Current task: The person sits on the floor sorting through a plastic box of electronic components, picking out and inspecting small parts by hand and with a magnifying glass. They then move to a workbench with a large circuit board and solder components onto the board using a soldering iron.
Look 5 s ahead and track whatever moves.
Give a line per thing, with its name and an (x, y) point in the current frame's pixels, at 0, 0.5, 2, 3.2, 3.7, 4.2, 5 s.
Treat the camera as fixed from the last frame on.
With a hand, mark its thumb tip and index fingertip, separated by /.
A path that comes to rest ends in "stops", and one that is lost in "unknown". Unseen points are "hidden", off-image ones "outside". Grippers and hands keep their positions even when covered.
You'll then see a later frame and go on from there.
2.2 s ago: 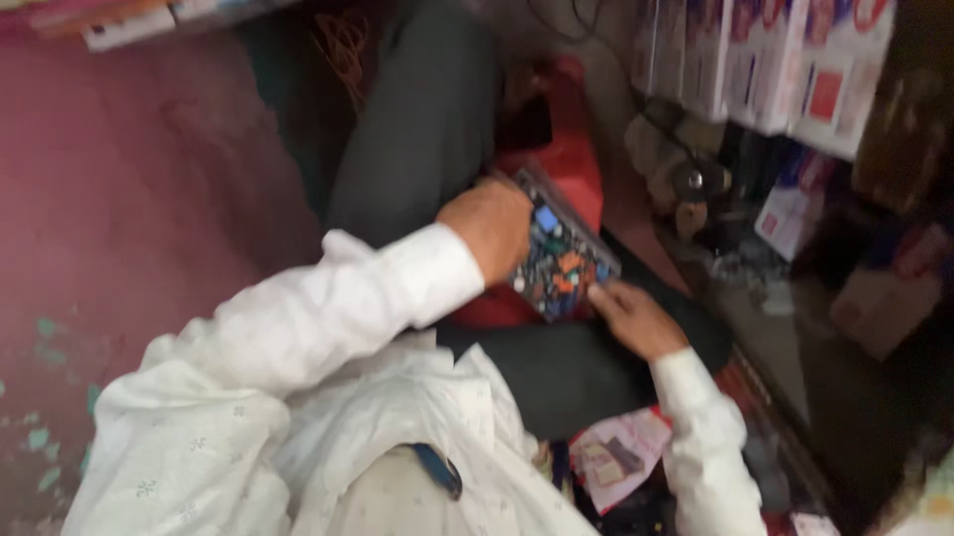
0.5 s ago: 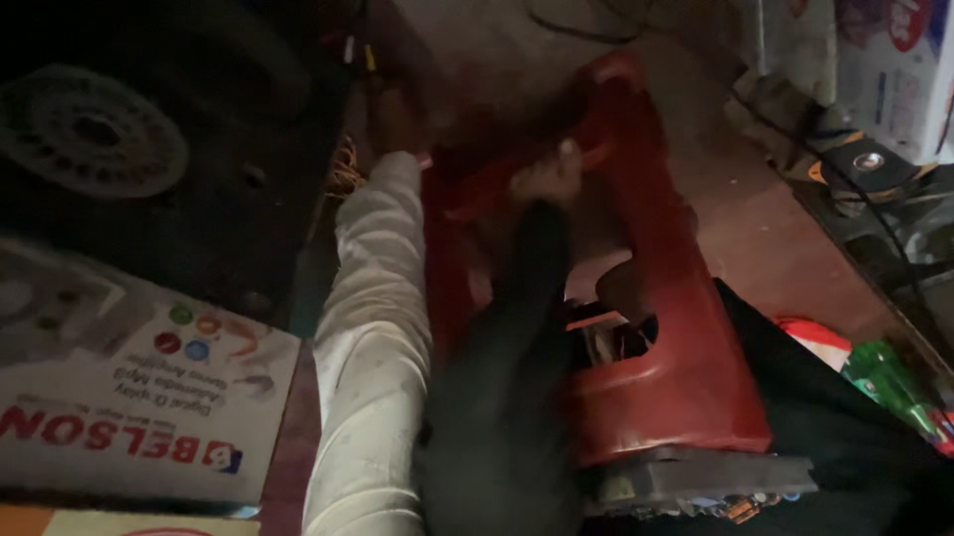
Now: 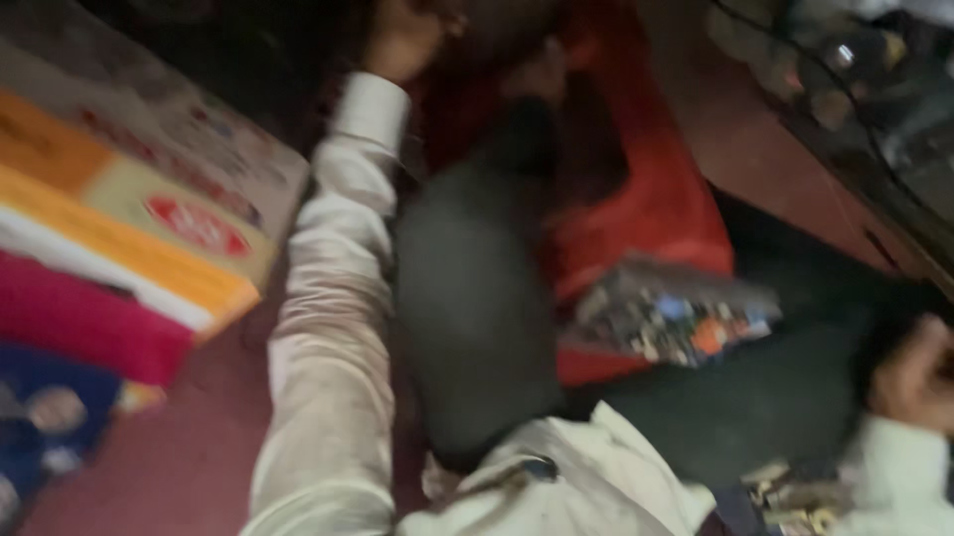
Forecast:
clear plastic box of electronic components: (674, 313) (674, 313) (669, 227) (660, 232) (667, 233) (670, 225) (672, 247)
right hand: (923, 328)/(924, 341) (860, 315)/(830, 304) (609, 278)/(610, 266) (604, 317)/(605, 306) (603, 317)/(602, 302) (603, 303)/(607, 286) (600, 285)/(608, 277)

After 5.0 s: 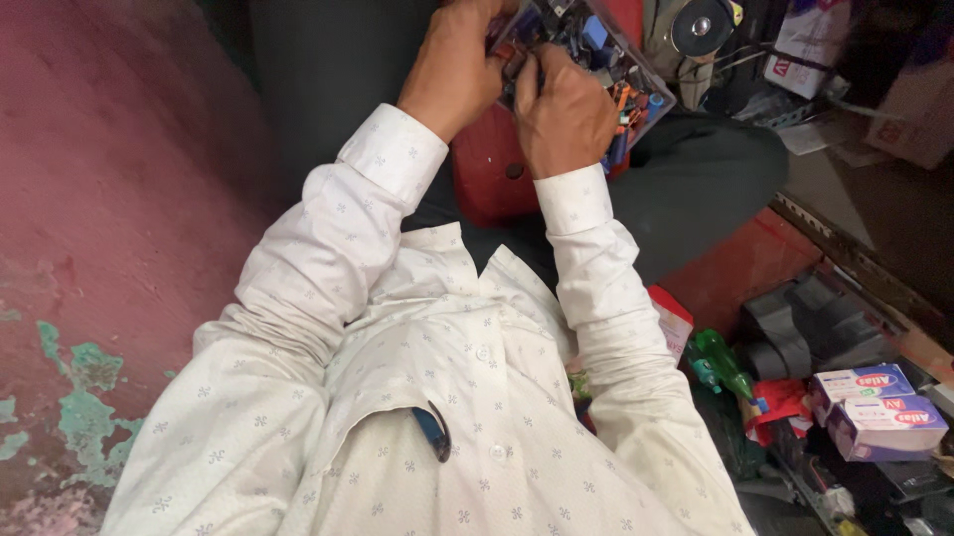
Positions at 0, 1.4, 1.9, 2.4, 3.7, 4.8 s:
tiny orange electronic component: hidden hidden (572, 100) (612, 135) (594, 130) (586, 128)
left hand: (501, 49)/(510, 9) (501, 46)/(510, 6) (523, 46)/(534, 4) (589, 126)/(599, 121) (577, 128)/(588, 112) (570, 123)/(579, 112)
right hand: (525, 60)/(533, 56) (518, 60)/(532, 65) (563, 99)/(573, 103) (613, 145)/(633, 149) (599, 144)/(610, 131) (592, 140)/(601, 127)

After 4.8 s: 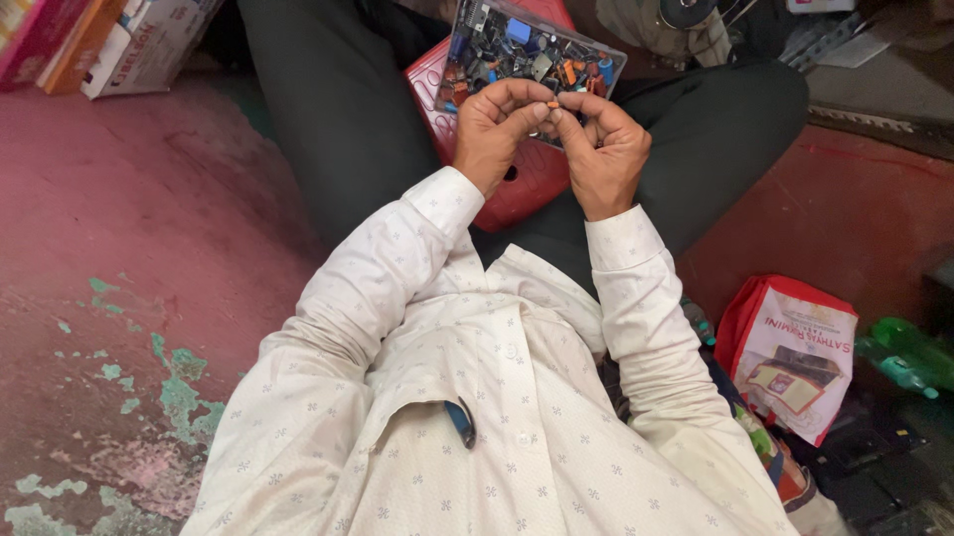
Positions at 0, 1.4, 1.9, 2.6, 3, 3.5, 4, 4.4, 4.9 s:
black magnifying glass: hidden hidden outside (607, 166) (608, 154) (609, 158) stops
tiny orange electronic component: (553, 104) hidden (595, 53) (580, 78) (577, 78) (577, 82) (580, 84) stops
left hand: (540, 107)/(544, 95) (544, 77)/(545, 71) (575, 59)/(581, 48) (567, 80)/(572, 68) (565, 83)/(569, 72) (564, 86)/(568, 75) stops
right hand: (558, 111)/(563, 98) outside outside (585, 233)/(630, 248) (584, 222)/(634, 238) (586, 227)/(633, 245) (588, 229)/(631, 240) (589, 229)/(635, 246) (591, 231)/(639, 248)

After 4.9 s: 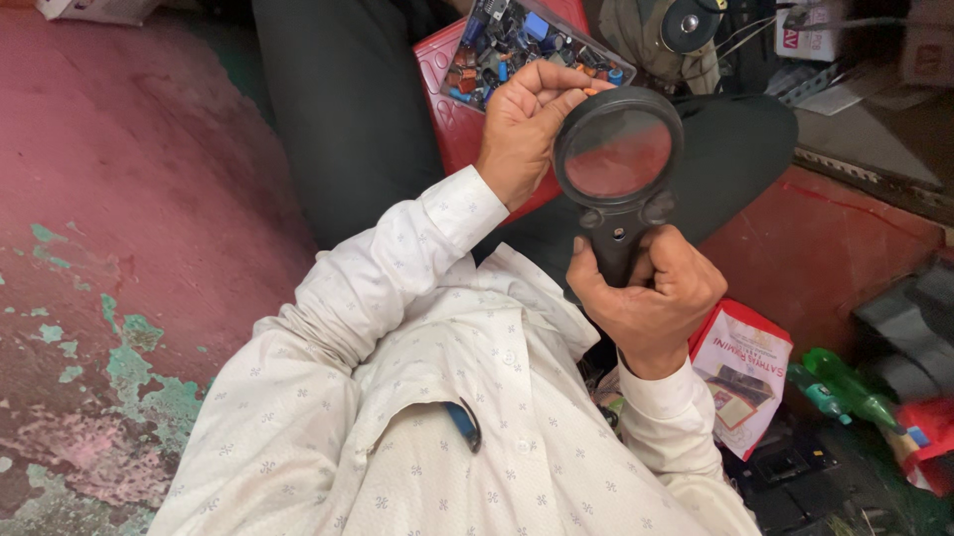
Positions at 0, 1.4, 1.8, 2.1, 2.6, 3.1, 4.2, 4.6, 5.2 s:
clear plastic box of electronic components: (535, 60) (535, 60) (535, 60) (535, 60) (535, 60) (529, 80) stops
left hand: (577, 92)/(581, 82) (389, 46)/(391, 62) (421, 53)/(430, 67) (436, 60)/(449, 71) (436, 58)/(452, 69) (436, 73)/(451, 46) (436, 78)/(459, 47) stops

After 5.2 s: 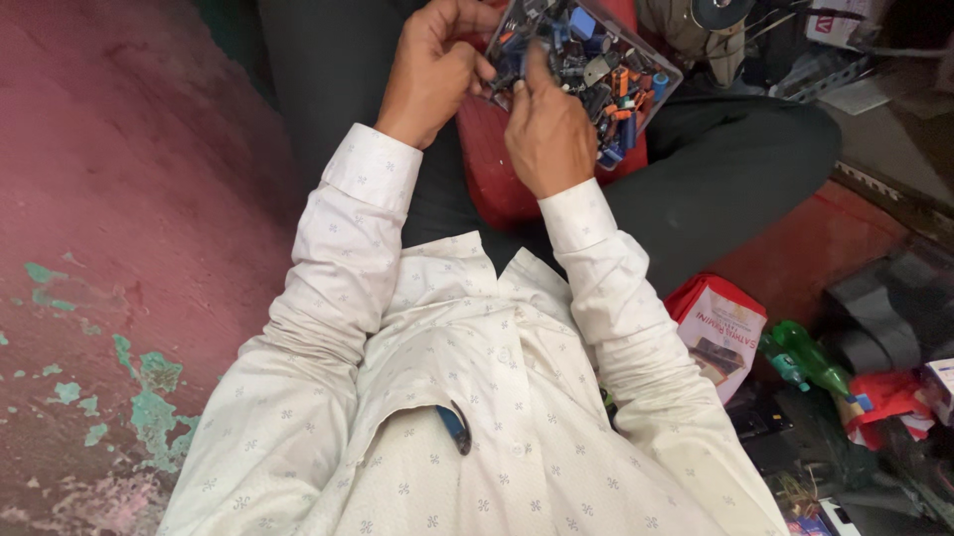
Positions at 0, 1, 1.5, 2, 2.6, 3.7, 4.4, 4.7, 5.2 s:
left hand: (470, 54)/(496, 22) (474, 55)/(499, 22) (472, 56)/(498, 22) (470, 53)/(497, 23) (473, 54)/(497, 24) (476, 61)/(505, 29) (479, 60)/(505, 31) (477, 58)/(505, 30) (479, 24)/(491, 48)
right hand: (521, 85)/(536, 35) (524, 88)/(543, 55) (510, 92)/(546, 33) (536, 110)/(566, 68) (493, 82)/(539, 30) (558, 77)/(569, 59) (582, 90)/(598, 83) (551, 55)/(561, 69) (585, 60)/(588, 64)

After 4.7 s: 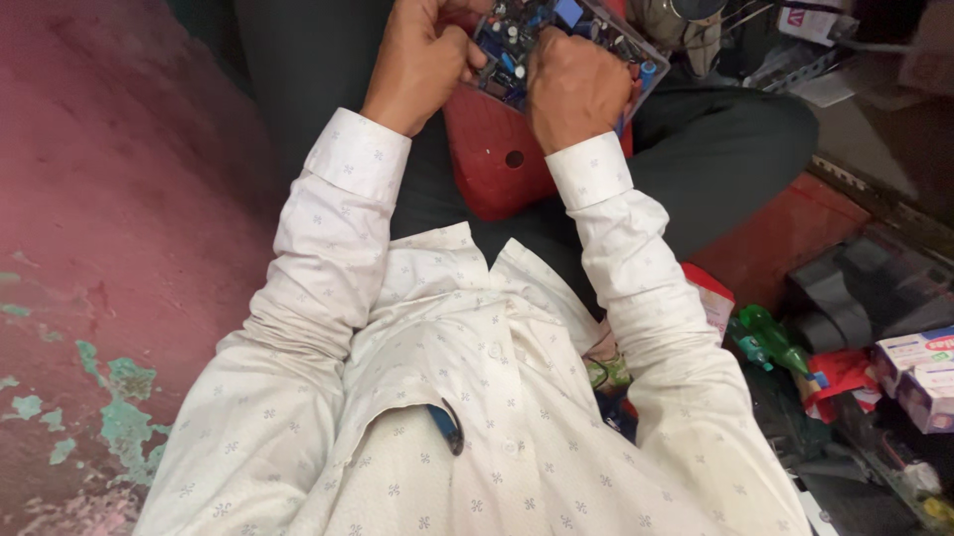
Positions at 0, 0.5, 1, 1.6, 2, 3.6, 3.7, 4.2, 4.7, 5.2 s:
tiny reddish electronic component: hidden hidden (595, 81) (575, 79) (577, 84) hidden hidden hidden hidden hidden
tiny electronic component with leads: hidden hidden hidden hidden hidden hidden hidden hidden (560, 78) (545, 62)
left hand: (459, 38)/(488, 9) (461, 2)/(474, 28) (585, 93)/(595, 71) (563, 78)/(571, 68) (562, 85)/(574, 74) outside outside/(451, 6) outside/(463, 8) (540, 75)/(553, 60) (534, 55)/(535, 57)
right hand: (536, 39)/(546, 54) (571, 45)/(573, 49) (616, 90)/(600, 91) (594, 94)/(587, 78) (597, 93)/(588, 91) (552, 69)/(555, 59) (539, 61)/(544, 57) (539, 60)/(549, 62) (561, 81)/(580, 80) (553, 68)/(557, 64)

